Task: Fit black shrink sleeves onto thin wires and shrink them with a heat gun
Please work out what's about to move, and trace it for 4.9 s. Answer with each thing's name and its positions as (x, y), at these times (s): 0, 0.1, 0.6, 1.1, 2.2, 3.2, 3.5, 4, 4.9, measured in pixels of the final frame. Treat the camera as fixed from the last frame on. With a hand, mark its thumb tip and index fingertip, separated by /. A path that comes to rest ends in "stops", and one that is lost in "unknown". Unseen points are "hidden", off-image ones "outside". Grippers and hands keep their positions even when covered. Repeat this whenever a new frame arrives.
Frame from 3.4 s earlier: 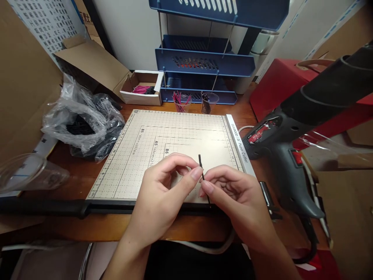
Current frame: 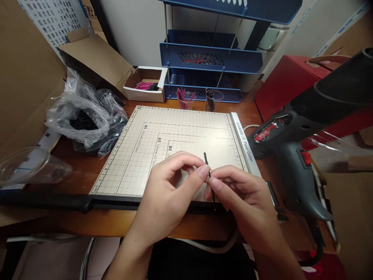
right hand: (201, 185)/(202, 188) (202, 185)/(203, 190) (209, 175)/(204, 190) (208, 174)/(205, 190) (207, 173)/(203, 184) (208, 175)/(205, 187) (202, 182)/(198, 193) (200, 184)/(194, 192) (198, 189)/(197, 195)

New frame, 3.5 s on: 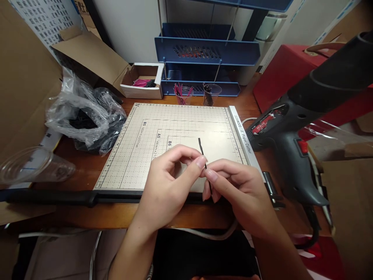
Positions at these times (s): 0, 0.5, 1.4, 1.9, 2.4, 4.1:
left hand: (206, 158)/(206, 167) (207, 156)/(209, 170) (208, 158)/(212, 169) (208, 158)/(211, 171) (207, 157)/(211, 171) (204, 153)/(187, 181)
right hand: (201, 173)/(198, 184) (199, 175)/(194, 183) (197, 180)/(197, 186) (204, 171)/(195, 186) (192, 185)/(203, 187) (197, 76)/(201, 69)

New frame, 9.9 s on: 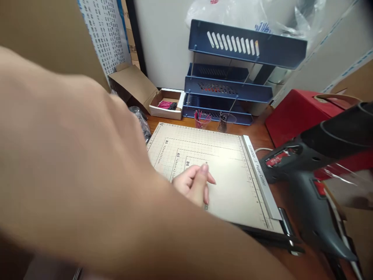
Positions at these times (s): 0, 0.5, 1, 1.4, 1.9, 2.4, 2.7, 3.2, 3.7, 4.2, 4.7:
thin black wire: hidden (226, 174) (225, 182) (224, 182) (227, 184) (229, 185) (225, 187) (224, 187) (206, 192) (210, 185) (198, 189)
short black shrink sleeve: hidden (241, 181) (232, 177) (233, 176) (231, 179) (234, 177) (232, 181) (229, 183) (231, 187) (236, 185) (223, 191)

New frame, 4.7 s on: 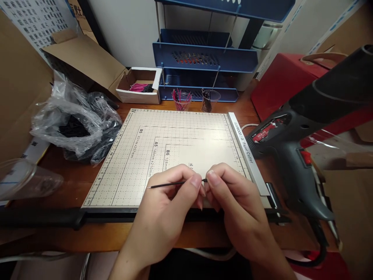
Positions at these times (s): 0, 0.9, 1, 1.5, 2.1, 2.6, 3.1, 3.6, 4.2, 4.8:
thin black wire: (175, 184) (175, 187) (174, 187) (175, 184) (175, 183) (176, 183) (178, 191) (174, 194) (173, 188) (181, 182)
left hand: (202, 174)/(201, 205) (207, 176)/(204, 201) (207, 177)/(205, 200) (206, 176)/(202, 197) (208, 176)/(209, 201) (205, 178)/(203, 198) (213, 183)/(211, 203) (204, 180)/(198, 209) (202, 174)/(198, 209) (205, 175)/(206, 203)
right hand: (208, 172)/(210, 201) (206, 173)/(206, 201) (206, 171)/(205, 200) (205, 172)/(205, 199) (210, 171)/(208, 200) (206, 172)/(206, 200) (210, 169)/(216, 204) (206, 173)/(205, 204) (204, 172)/(204, 205) (211, 167)/(214, 199)

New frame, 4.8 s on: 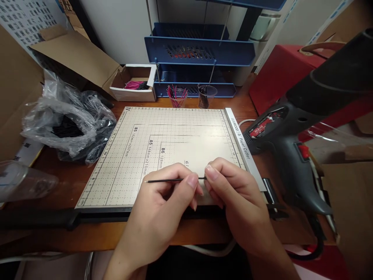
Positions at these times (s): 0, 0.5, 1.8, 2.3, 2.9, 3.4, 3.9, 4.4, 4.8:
thin black wire: (174, 180) (172, 182) (170, 183) (182, 163) (185, 161) (189, 150) (187, 155) (185, 156) (184, 157)
short black shrink sleeve: (203, 178) (205, 177) (203, 178) hidden hidden hidden (211, 161) stops
left hand: (199, 172)/(199, 200) (203, 172)/(198, 206) (202, 173)/(204, 200) (210, 161)/(210, 189) (212, 160)/(208, 186) (214, 155)/(211, 178) (207, 152)/(211, 180) (211, 154)/(210, 178) (208, 151)/(211, 180)
right hand: (204, 164)/(208, 196) (205, 164)/(207, 198) (203, 168)/(203, 198) (212, 156)/(209, 188) (210, 151)/(207, 181) (213, 145)/(211, 174) (212, 150)/(209, 179) (211, 149)/(209, 175) (210, 149)/(208, 176)

